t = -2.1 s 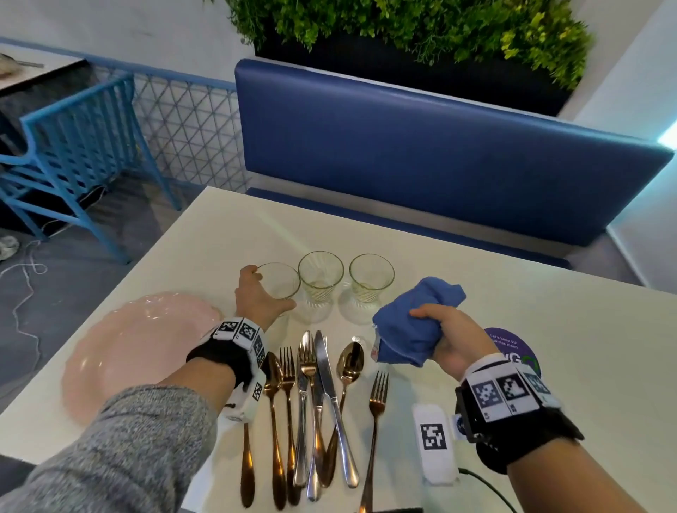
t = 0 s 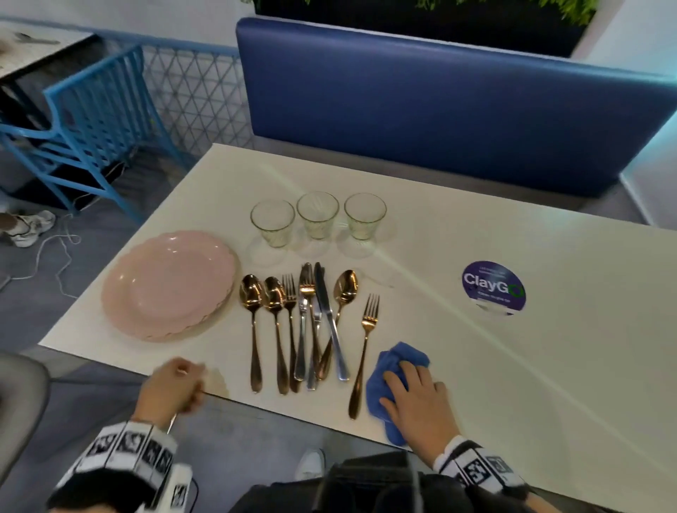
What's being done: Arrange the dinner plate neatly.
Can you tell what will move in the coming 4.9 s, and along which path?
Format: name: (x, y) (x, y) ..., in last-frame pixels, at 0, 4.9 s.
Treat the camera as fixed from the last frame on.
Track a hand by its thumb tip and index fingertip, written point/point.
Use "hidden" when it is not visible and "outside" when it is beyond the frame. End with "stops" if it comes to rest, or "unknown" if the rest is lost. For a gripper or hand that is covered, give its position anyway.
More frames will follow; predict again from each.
left hand: (206, 369)/(203, 379) (540, 229)/(515, 240)
right hand: (384, 417)/(395, 396) outside

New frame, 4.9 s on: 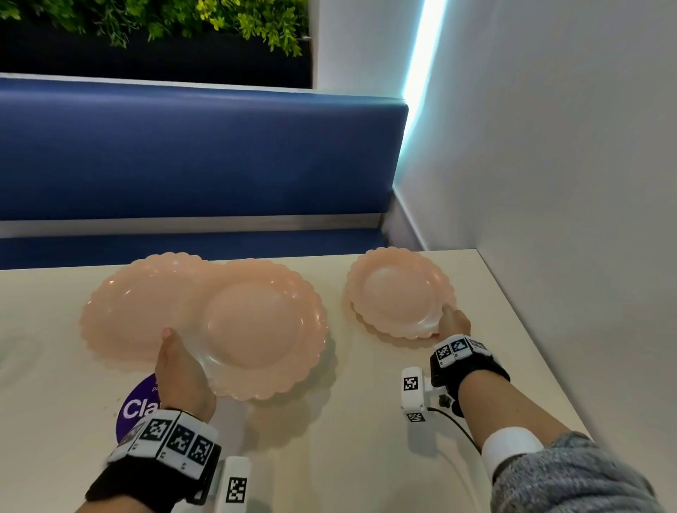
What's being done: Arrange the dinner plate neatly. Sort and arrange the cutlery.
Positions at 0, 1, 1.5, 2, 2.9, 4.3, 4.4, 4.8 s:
pink scalloped plate: (250, 328) hidden hidden outside stops
bunch of cutlery: hidden outside outside outside outside outside outside (187, 404)

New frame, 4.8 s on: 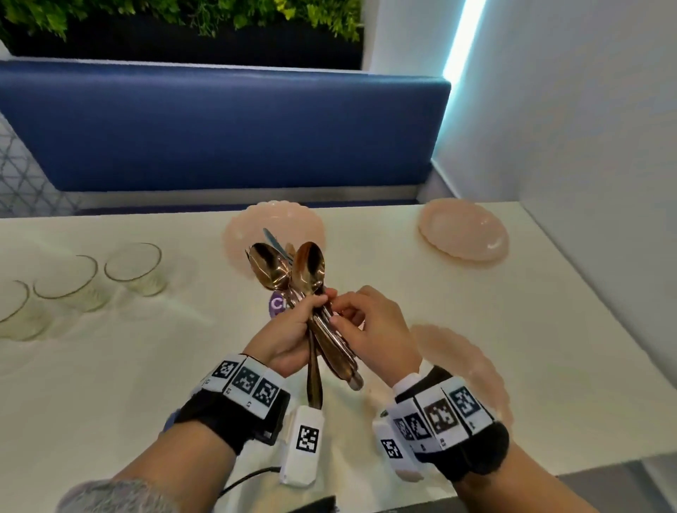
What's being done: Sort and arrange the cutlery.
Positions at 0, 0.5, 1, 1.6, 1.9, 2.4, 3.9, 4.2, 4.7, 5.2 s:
bunch of cutlery: (310, 305) (397, 307) (414, 312) (393, 309) (394, 314) (406, 324) (428, 332) (423, 321) stops
silver table knife: hidden hidden hidden (518, 333) (504, 365) (509, 372) (518, 382) stops
left hand: (324, 295)/(336, 295) (450, 303)/(466, 290) (469, 309)/(486, 307) (444, 302)/(451, 297) (446, 305)/(455, 301) (458, 317)/(467, 312) (485, 325)/(495, 321) (476, 301)/(489, 312) (483, 295)/(489, 315) (493, 284)/(487, 319)
right hand: (328, 314)/(325, 306) (449, 304)/(448, 305) (474, 304)/(472, 305) (535, 364)/(530, 361) (524, 394)/(524, 391) (528, 398)/(525, 397) (498, 308)/(491, 304) (471, 325)/(470, 320) (471, 335)/(478, 338) (477, 323)/(477, 327)

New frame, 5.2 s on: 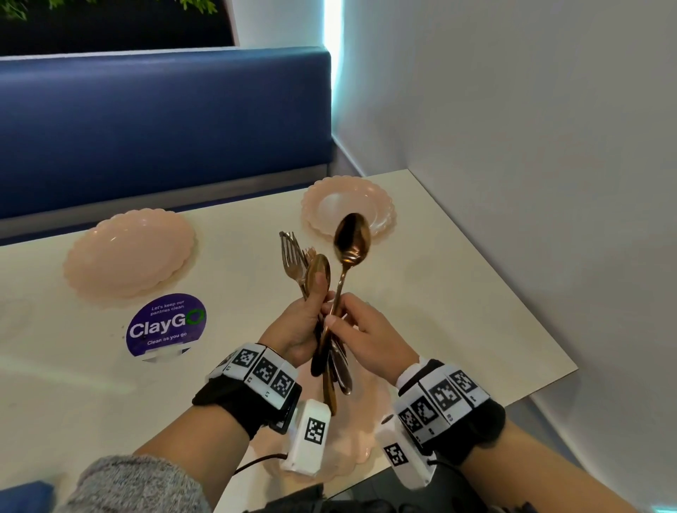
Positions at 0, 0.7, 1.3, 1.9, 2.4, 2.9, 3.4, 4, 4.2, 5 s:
bunch of cutlery: (319, 312) (312, 314) (308, 317) (294, 322) (189, 346) (55, 392) (40, 408) (30, 396) (11, 398) outside
copper spoon: (341, 286) (423, 340) (427, 344) (422, 350) stops
copper fork: hidden hidden hidden hidden hidden hidden hidden (133, 341) (172, 387) (215, 415)
left hand: (330, 271)/(347, 304) (325, 293)/(329, 301) (322, 295)/(326, 301) (307, 300)/(314, 300) (216, 320)/(218, 328) (86, 361)/(99, 367) (66, 399)/(77, 388) (73, 380)/(56, 378) (49, 379)/(37, 377) (34, 387)/(29, 382)
right hand: (326, 314)/(326, 319) (430, 355)/(430, 353) (436, 359)/(433, 354) (417, 333)/(419, 323) (201, 369)/(208, 353) (62, 382)/(72, 393) (64, 387)/(59, 381) (148, 324)/(124, 333) (177, 370)/(156, 382) (217, 423)/(224, 418)

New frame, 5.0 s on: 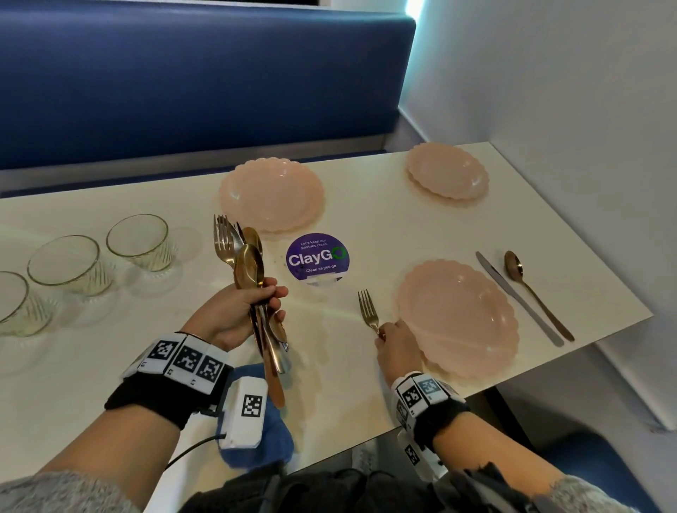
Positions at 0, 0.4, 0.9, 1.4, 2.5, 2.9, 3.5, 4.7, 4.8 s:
bunch of cutlery: (254, 298) (253, 296) (220, 276) (225, 252) (213, 232) (172, 231) (82, 224) outside outside
copper fork: (378, 330) (373, 322) (368, 310) (368, 310) hidden hidden hidden hidden hidden
silver table knife: hidden hidden hidden hidden (215, 159) (118, 150) (84, 87) (166, 203) (164, 199)
left hand: (274, 287)/(276, 281) (273, 278)/(275, 276) (232, 249)/(235, 253) (235, 230)/(237, 236) (217, 210)/(228, 217) (179, 207)/(190, 215) (90, 196)/(100, 201) outside outside
right hand: (381, 335)/(380, 334) (342, 287)/(338, 281) (239, 320)/(241, 297) (266, 277)/(262, 272) (243, 224)/(239, 252) (205, 230)/(199, 236) (219, 171)/(205, 175) (189, 196)/(199, 189) (191, 199)/(201, 195)

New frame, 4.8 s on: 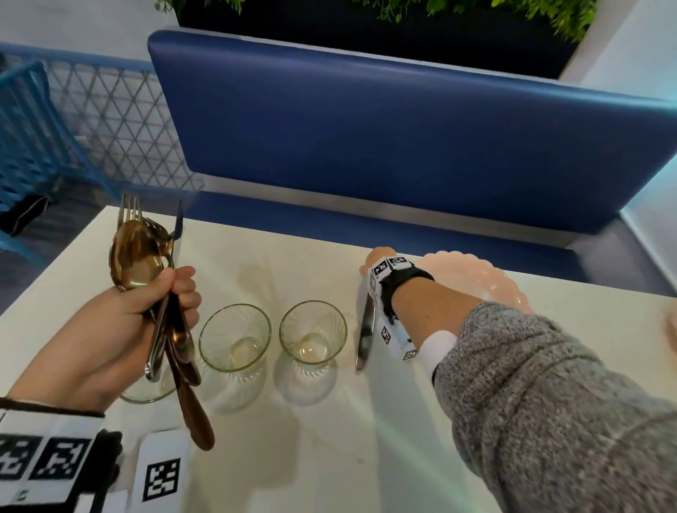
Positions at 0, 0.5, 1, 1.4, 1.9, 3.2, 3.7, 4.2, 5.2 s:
bunch of cutlery: (161, 307) (169, 309) (171, 319) (208, 334) (274, 353) (276, 329) (301, 318) (302, 312) (303, 313)
silver table knife: (369, 317) (374, 313) (373, 316) (391, 355) stops
copper spoon: hidden hidden hidden hidden hidden hidden (346, 291) (354, 317) (297, 303)
left hand: (162, 272)/(196, 262) (171, 271)/(205, 262) (174, 285)/(212, 267) (220, 287)/(247, 280) (289, 321)/(300, 307) (293, 296)/(298, 287) (321, 279)/(331, 304) (328, 305)/(314, 280) (308, 288)/(331, 299)
right hand: (366, 280)/(375, 275) (375, 277)/(377, 276) (370, 278)/(374, 275) (337, 237)/(332, 241) (299, 334)/(312, 331) (290, 364)/(290, 333) (343, 306)/(333, 305) (355, 322)/(333, 307) (333, 333)/(328, 307)

